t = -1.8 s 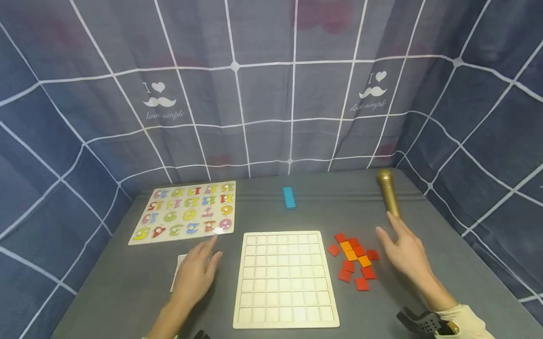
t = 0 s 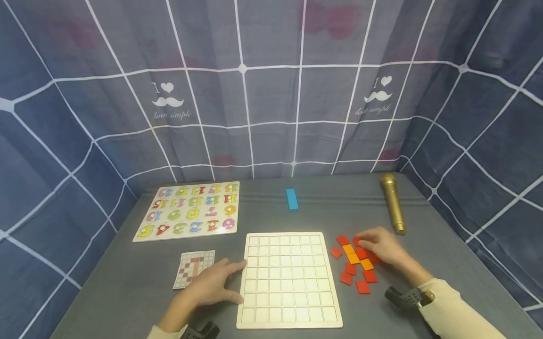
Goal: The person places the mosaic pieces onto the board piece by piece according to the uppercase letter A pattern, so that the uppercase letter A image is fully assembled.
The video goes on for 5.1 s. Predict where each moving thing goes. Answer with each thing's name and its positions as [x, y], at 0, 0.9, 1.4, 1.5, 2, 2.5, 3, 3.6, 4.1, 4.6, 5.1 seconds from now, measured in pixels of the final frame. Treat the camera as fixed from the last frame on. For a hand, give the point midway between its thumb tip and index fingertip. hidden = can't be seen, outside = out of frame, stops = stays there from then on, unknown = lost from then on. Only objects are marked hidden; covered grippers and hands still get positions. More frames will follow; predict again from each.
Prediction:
red square mosaic tile: [356, 241] [361, 240] [356, 235] [353, 234] [337, 235] [316, 241] [306, 243] [293, 241] [286, 241] stops
right hand: [357, 243] [362, 246] [358, 241] [355, 240] [339, 240] [316, 247] [306, 248] [292, 245] [285, 245] stops

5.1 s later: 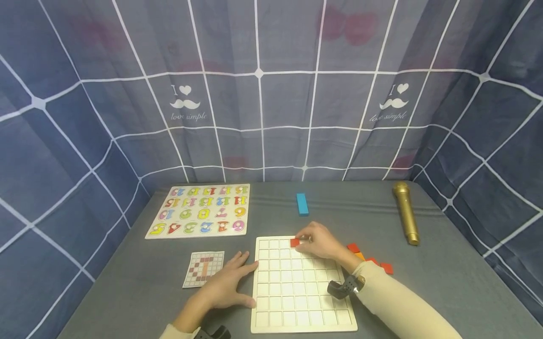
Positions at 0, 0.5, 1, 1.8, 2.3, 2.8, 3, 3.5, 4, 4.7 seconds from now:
red square mosaic tile: [353, 248] [353, 248] [353, 248] [353, 248] [352, 247] [357, 243] [360, 241] [362, 242] [363, 240] [350, 236]
right hand: [294, 247] [294, 246] [294, 246] [355, 235] [355, 248] [356, 246] [360, 243] [363, 247] [364, 245] [352, 241]

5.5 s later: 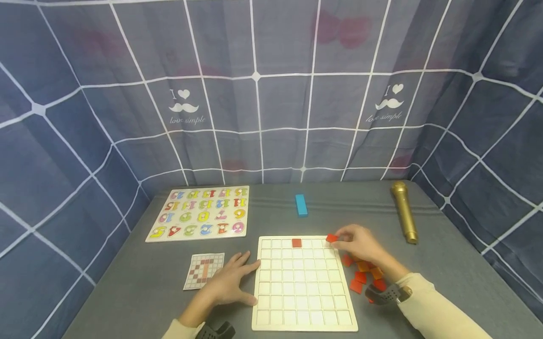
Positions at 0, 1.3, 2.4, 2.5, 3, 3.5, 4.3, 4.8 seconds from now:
red square mosaic tile: [332, 238] [289, 253] stops
right hand: [333, 243] [289, 257] [287, 256] [287, 256] [287, 256] [305, 250] [355, 255] [349, 262]

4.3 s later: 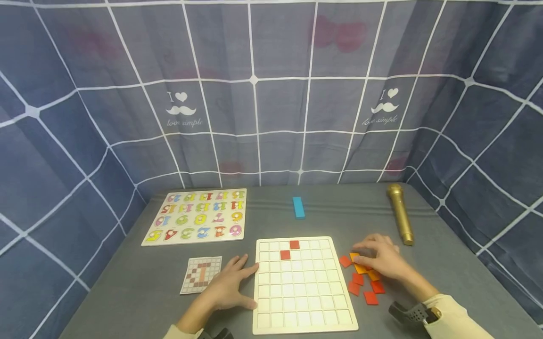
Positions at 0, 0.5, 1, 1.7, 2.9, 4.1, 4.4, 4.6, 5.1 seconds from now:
red square mosaic tile: [345, 261] [345, 261] [345, 261] [349, 260] [345, 254] [307, 253] stops
right hand: [352, 257] [347, 264] [345, 263] [351, 265] [346, 259] [307, 258] stops

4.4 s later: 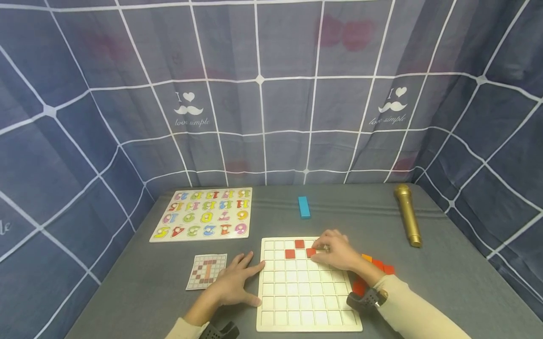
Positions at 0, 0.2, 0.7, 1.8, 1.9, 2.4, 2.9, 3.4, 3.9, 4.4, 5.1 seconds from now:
red square mosaic tile: [389, 269] [389, 269] [389, 269] [389, 269] [389, 269] [389, 269] [389, 269] [389, 269] [389, 271] [389, 270] [375, 256]
right hand: [310, 258] [310, 258] [310, 258] [313, 257] [317, 255] [348, 252] [382, 257] [390, 270] [391, 277] [394, 277] [378, 262]

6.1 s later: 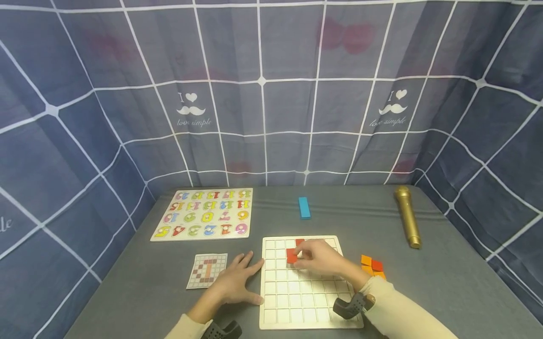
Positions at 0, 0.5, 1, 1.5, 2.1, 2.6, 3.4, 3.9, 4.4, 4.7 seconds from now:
red square mosaic tile: [292, 259] [281, 260] stops
right hand: [292, 263] [280, 265] [281, 266] [282, 267] [281, 268] [281, 268] [281, 268] [281, 267] [284, 266] [301, 262]

